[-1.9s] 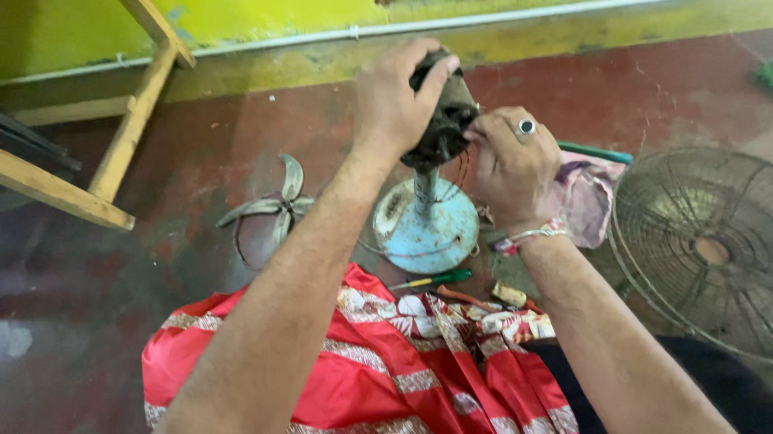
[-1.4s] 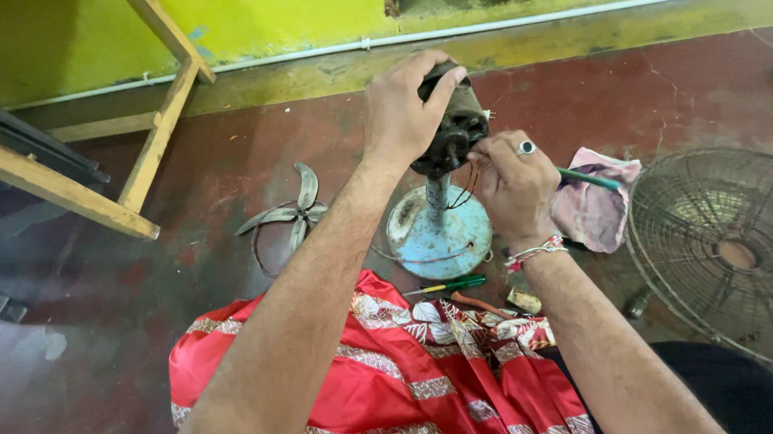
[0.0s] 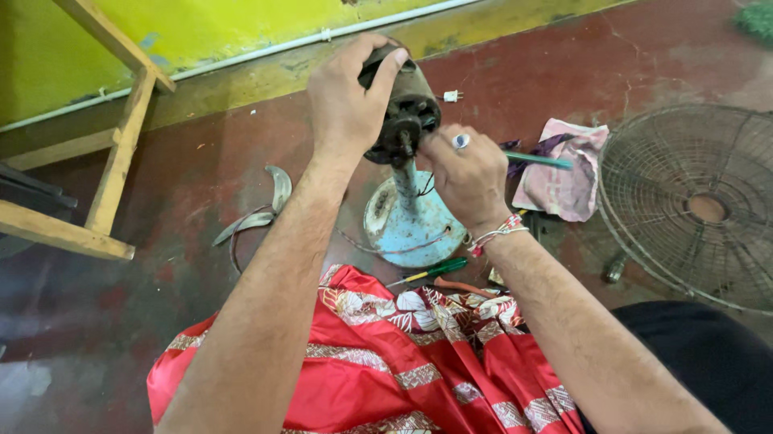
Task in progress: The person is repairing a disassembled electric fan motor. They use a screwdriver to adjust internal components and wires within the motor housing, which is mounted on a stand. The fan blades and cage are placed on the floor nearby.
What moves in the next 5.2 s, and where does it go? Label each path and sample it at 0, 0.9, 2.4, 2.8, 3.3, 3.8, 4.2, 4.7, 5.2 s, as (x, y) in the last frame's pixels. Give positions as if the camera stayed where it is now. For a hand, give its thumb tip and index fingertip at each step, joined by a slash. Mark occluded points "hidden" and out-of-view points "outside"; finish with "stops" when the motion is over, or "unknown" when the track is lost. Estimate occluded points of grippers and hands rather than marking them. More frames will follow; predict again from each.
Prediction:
fan motor on light blue stand: (402, 130) (404, 132) (407, 123) (401, 110) (401, 110) (406, 120) (386, 106) (370, 98) (357, 77)
teal-handled flat blade tool: (508, 156) (503, 177) (474, 182) (460, 184) (466, 158) (470, 143) (459, 136) (432, 127) (421, 103)
left hand: (400, 55)/(389, 48) (402, 60)/(384, 49) (374, 72)/(354, 50) (454, 213)/(439, 215) (420, 160)/(408, 164) (414, 51)/(396, 43) (383, 34)/(370, 33) (370, 24)/(354, 26) outside/(345, 11)
right hand: (431, 151)/(428, 147) (429, 160)/(426, 161) (472, 139)/(470, 144) (483, 137)/(473, 142) (468, 161)/(451, 174) (470, 139)/(458, 131) (457, 123)/(445, 126) (417, 103)/(413, 105) (400, 81)/(403, 89)

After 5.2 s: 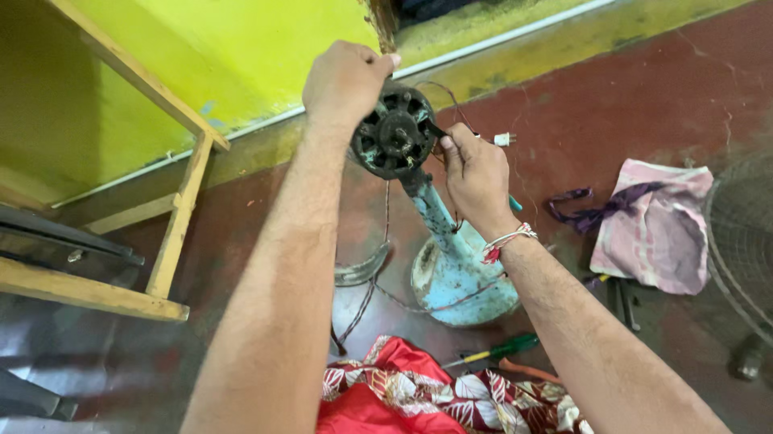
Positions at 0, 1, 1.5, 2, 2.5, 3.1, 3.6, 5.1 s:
fan motor on light blue stand: (396, 137) (391, 126) (392, 122) (389, 125) (391, 126) stops
teal-handled flat blade tool: (471, 163) (464, 152) (454, 171) (456, 180) (438, 195) (430, 191) (433, 189) (425, 202)
left hand: (400, 56)/(381, 71) (385, 48)/(369, 66) (381, 42)/(362, 65) (381, 45)/(363, 63) (379, 41)/(360, 59) (380, 47)/(359, 72) (380, 49)/(361, 63) (382, 42)/(362, 64)
right hand: (445, 141)/(448, 148) (438, 131)/(440, 136) (430, 137)/(432, 149) (430, 150)/(433, 164) (421, 147)/(422, 164) (419, 156)/(420, 173) (422, 160)/(420, 178) (418, 164)/(412, 183)

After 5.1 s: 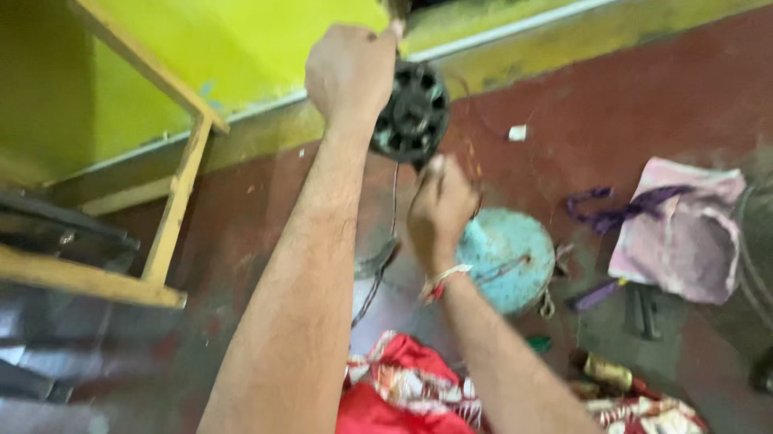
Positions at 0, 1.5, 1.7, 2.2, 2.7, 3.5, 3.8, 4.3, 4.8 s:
fan motor on light blue stand: (411, 117) (410, 112) (408, 111) (416, 111) (416, 112) (420, 115) (420, 118) (419, 119) (429, 126)
teal-handled flat blade tool: (438, 199) (447, 182) (433, 192) (430, 201) (436, 190) (442, 200) (434, 207) (497, 181) (536, 190)
left hand: (399, 23)/(377, 47) (392, 24)/(371, 44) (393, 21)/(373, 45) (398, 20)/(369, 32) (398, 22)/(381, 54) (402, 28)/(381, 51) (403, 29)/(380, 48) (400, 34)/(383, 60) (409, 32)/(389, 49)
right hand: (433, 157)/(425, 178) (445, 149)/(431, 175) (429, 154)/(420, 180) (425, 160)/(412, 178) (435, 159)/(424, 182) (427, 162)/(427, 184) (419, 171)/(422, 191) (465, 153)/(474, 163) (475, 147)/(478, 154)

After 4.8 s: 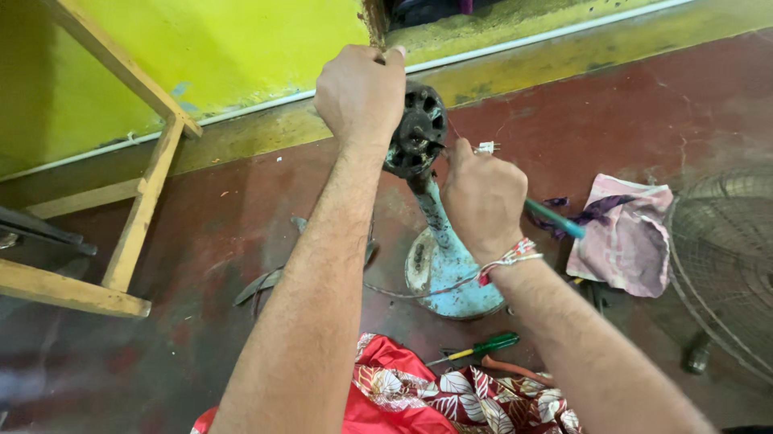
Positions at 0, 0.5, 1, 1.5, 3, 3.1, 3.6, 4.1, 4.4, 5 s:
fan motor on light blue stand: (415, 136) (421, 148) (429, 155) (464, 160) (469, 162) (469, 162) (469, 161) (468, 160) (469, 161) (475, 159)
teal-handled flat blade tool: (513, 197) (539, 183) (536, 173) (537, 187) (508, 214) (509, 215) (513, 216) (496, 251) (524, 212) (535, 180)
left hand: (400, 50)/(380, 63) (401, 59)/(380, 77) (411, 67)/(388, 84) (457, 69)/(430, 84) (476, 67)/(445, 85) (476, 69)/(448, 85) (477, 66)/(448, 83) (472, 68)/(442, 84) (475, 71)/(442, 89) (469, 56)/(449, 84)
right hand: (459, 157)/(462, 163) (458, 167)/(462, 167) (463, 161)/(469, 164) (488, 175)/(491, 181) (479, 185)/(473, 205) (479, 184)/(470, 199) (486, 186)/(480, 198) (474, 200)/(475, 214) (514, 179)/(502, 193) (523, 148)/(526, 148)

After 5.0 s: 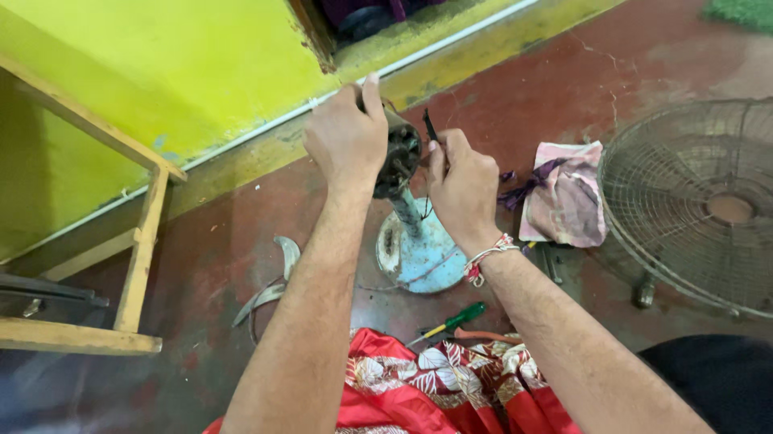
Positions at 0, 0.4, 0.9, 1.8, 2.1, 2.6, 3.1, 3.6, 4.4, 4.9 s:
teal-handled flat blade tool: (449, 166) (455, 191) (468, 186) (455, 214) (453, 214) (447, 234) (426, 247) (412, 259) (413, 255) (425, 253)
left hand: (370, 73)/(364, 98) (359, 79)/(362, 106) (378, 82)/(372, 101) (387, 78)/(370, 101) (384, 81)/(367, 104) (382, 80)/(365, 105) (384, 79)/(367, 94) (381, 81)/(366, 98) (378, 80)/(364, 94) (383, 84)/(370, 104)
right hand: (433, 142)/(436, 141) (427, 169)/(423, 145) (451, 169)/(460, 173) (419, 193)/(417, 186) (414, 190)/(415, 189) (406, 197)/(404, 210) (407, 201)/(401, 212) (396, 206)/(394, 211) (399, 204)/(397, 210) (408, 218)/(400, 229)

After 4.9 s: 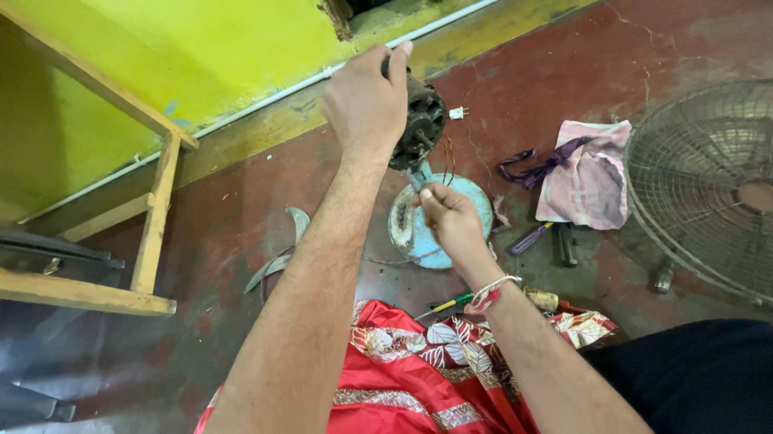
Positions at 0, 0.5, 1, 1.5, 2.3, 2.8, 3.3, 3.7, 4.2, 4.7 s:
fan motor on light blue stand: (418, 127) (418, 122) (418, 126) (417, 129) (416, 129) (416, 126) (412, 131) (412, 131) (404, 135) (405, 133)
teal-handled flat blade tool: (440, 231) (419, 230) (428, 225) (462, 209) (441, 225) (437, 236) (487, 178) (507, 160) (479, 112) (475, 101)
left hand: (404, 47)/(388, 70) (401, 42)/(386, 59) (400, 44)/(387, 57) (404, 48)/(391, 58) (400, 52)/(385, 65) (403, 50)/(391, 64) (407, 55)/(403, 63) (399, 53)/(399, 66) (363, 57)/(391, 62) (356, 67)/(383, 61)
right hand: (423, 194)/(415, 206) (419, 168)/(415, 176) (422, 184)/(416, 196) (413, 178)/(412, 175) (407, 175)/(404, 185) (429, 185)/(418, 195) (472, 153)/(470, 156) (469, 117)/(477, 115) (439, 100)/(429, 94) (428, 109)/(397, 101)

